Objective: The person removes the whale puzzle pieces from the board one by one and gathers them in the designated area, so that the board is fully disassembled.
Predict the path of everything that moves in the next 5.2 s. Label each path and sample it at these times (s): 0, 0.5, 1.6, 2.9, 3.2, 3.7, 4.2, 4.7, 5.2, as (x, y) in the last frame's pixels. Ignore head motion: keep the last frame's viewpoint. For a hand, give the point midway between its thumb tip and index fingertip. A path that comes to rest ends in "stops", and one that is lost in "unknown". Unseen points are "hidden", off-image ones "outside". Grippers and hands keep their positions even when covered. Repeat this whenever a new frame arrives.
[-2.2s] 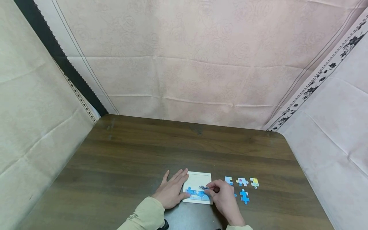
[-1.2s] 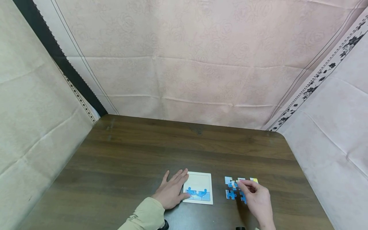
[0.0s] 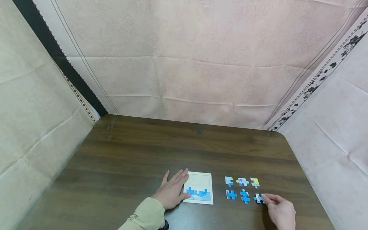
right hand: (263, 195) (262, 196) (261, 196) (263, 192) (250, 186) (213, 183) (194, 192) (191, 196) (191, 195)

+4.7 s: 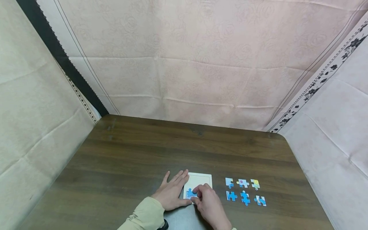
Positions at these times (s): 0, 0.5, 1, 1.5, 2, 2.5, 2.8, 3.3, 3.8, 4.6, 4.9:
blue corner puzzle piece: (190, 194) (190, 194) (190, 194) (190, 194) (190, 194) (190, 195) (190, 195) (195, 193) (201, 193) (225, 196) (234, 201)
right hand: (191, 196) (191, 196) (191, 196) (190, 196) (190, 196) (191, 195) (192, 195) (197, 192) (202, 194) (227, 193) (233, 198)

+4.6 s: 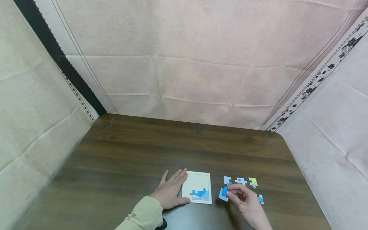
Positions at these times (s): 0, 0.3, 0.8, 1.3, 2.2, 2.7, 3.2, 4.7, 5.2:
blue corner puzzle piece: (224, 194) (232, 199) (231, 209) stops
right hand: (225, 191) (231, 196) (231, 207) (231, 208) (230, 209) (231, 210) (226, 200) (191, 195) (192, 195)

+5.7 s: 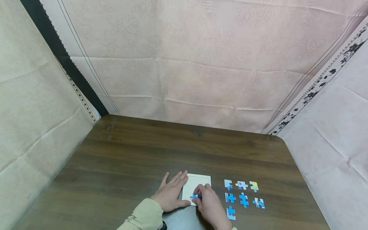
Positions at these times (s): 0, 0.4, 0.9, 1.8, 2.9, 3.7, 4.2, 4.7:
blue edge puzzle piece: (195, 197) (196, 197) (196, 197) (196, 196) (196, 197) (198, 193) (217, 193) (244, 203)
right hand: (192, 197) (192, 197) (192, 197) (193, 197) (194, 196) (196, 192) (217, 191) (244, 199)

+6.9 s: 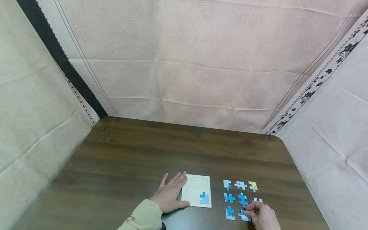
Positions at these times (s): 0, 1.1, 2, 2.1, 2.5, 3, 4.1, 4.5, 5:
right hand: (244, 212) (244, 212) (232, 203) (229, 203) (219, 200) (210, 200) (203, 201) stops

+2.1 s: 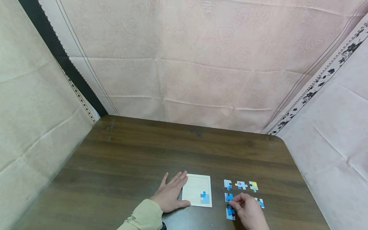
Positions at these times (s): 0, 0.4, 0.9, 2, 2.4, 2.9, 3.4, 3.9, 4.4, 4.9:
right hand: (230, 202) (220, 200) (210, 200) (203, 201) stops

